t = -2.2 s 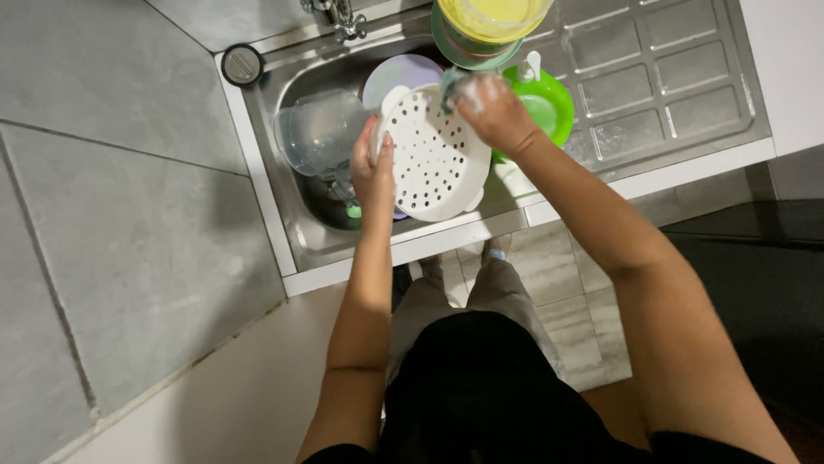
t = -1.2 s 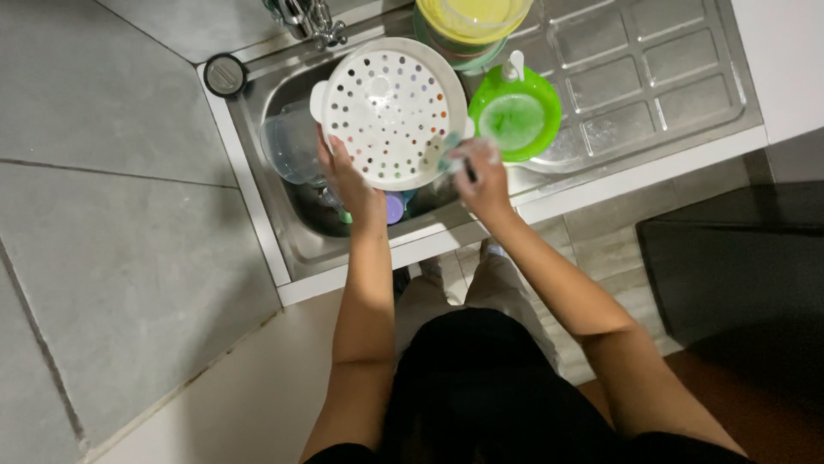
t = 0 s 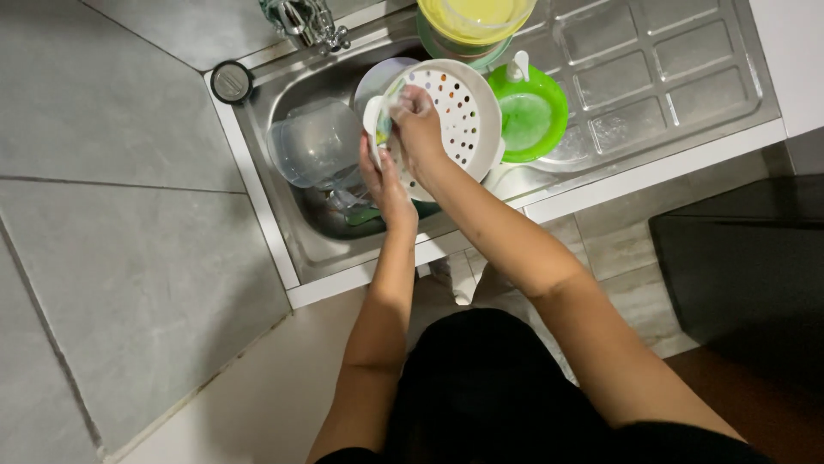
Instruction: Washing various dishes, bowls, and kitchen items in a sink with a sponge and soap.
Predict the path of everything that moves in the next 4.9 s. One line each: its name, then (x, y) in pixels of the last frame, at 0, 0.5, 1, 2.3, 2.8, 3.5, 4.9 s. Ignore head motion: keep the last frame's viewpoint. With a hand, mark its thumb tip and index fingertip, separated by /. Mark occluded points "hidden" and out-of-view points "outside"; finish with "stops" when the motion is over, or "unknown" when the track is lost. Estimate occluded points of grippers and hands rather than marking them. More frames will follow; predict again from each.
white plastic colander: (435, 126) outside outside (485, 10) stops
yellow-green sponge: (389, 121) (536, 15) outside (395, 132) (451, 146) (479, 120) (428, 143)
clear plastic container: (315, 144) (315, 144) (315, 144) (315, 144) (340, 131) (420, 138) (409, 133)
left hand: (381, 154)/(364, 138) (388, 45)/(371, 29) outside (357, 161)/(318, 168) (341, 152)/(334, 152) (421, 167)/(420, 162) (408, 172)/(390, 146)
right hand: (394, 108)/(400, 91) (538, 34)/(550, 4) outside (402, 131)/(400, 117) (460, 152)/(457, 135) (482, 128)/(483, 110) (426, 153)/(405, 126)

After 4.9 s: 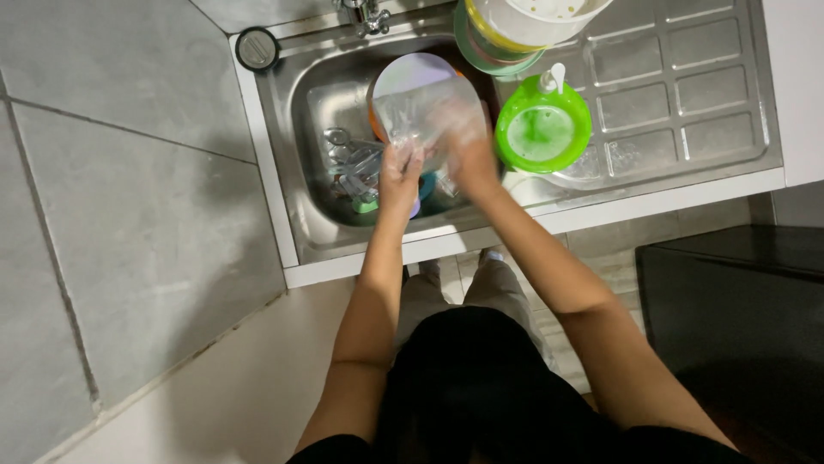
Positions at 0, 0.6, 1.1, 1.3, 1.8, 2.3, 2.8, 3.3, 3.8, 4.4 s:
yellow-green sponge: (451, 131) (490, 87) (470, 93) (466, 98) (445, 95) (421, 102) (414, 104) (469, 95) (448, 95) (420, 122)
clear plastic container: (431, 120) (437, 123) (412, 120) (413, 126) (425, 111) (450, 171) (444, 154) (414, 118) (424, 132) (461, 193)
left hand: (422, 160)/(407, 132) (430, 168)/(422, 140) (404, 140)/(406, 121) (374, 130)/(390, 117) (424, 164)/(424, 141) (428, 180)/(434, 172) (431, 173)/(435, 164) (411, 147)/(415, 134) (420, 161)/(424, 151) (441, 204)/(446, 197)
right hand: (446, 141)/(430, 111) (491, 90)/(502, 83) (463, 104)/(466, 88) (457, 106)/(457, 92) (437, 104)/(425, 83) (430, 111)/(413, 102) (424, 127)/(413, 99) (465, 107)/(469, 82) (450, 106)/(446, 86) (421, 135)/(412, 131)

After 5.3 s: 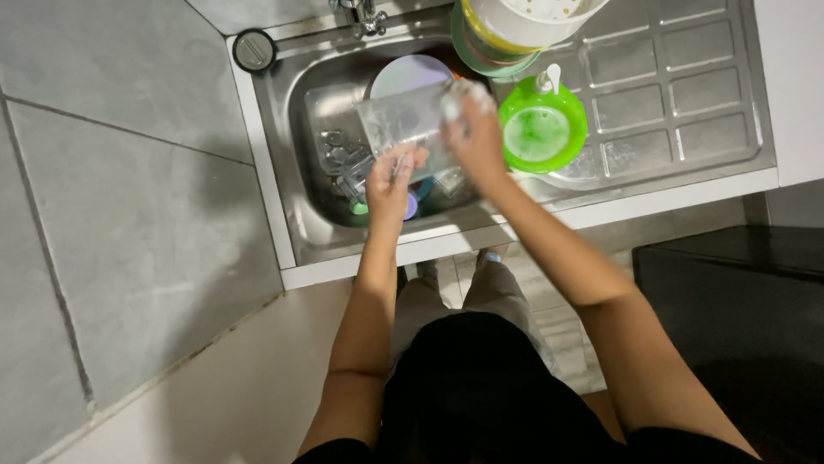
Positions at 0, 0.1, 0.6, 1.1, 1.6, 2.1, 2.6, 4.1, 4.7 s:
yellow-green sponge: (457, 103) (438, 128) (439, 120) (416, 129) (397, 138) (412, 153) (414, 144) (561, 148) (609, 150)
clear plastic container: (415, 128) (410, 123) (394, 134) (416, 118) (436, 136) (450, 153) (460, 141) (517, 184) (608, 146)
left hand: (413, 160)/(416, 148) (406, 152)/(408, 141) (367, 158)/(368, 150) (391, 149)/(392, 141) (411, 172)/(405, 145) (432, 193)/(431, 179) (442, 176)/(437, 159) (531, 234)/(536, 231) (604, 202)/(605, 205)
right hand: (449, 118)/(451, 93) (430, 143)/(419, 120) (434, 134)/(430, 107) (402, 152)/(399, 133) (394, 173)/(377, 154) (398, 172)/(405, 151) (404, 165)/(408, 143) (554, 156)/(550, 134) (613, 161)/(604, 144)

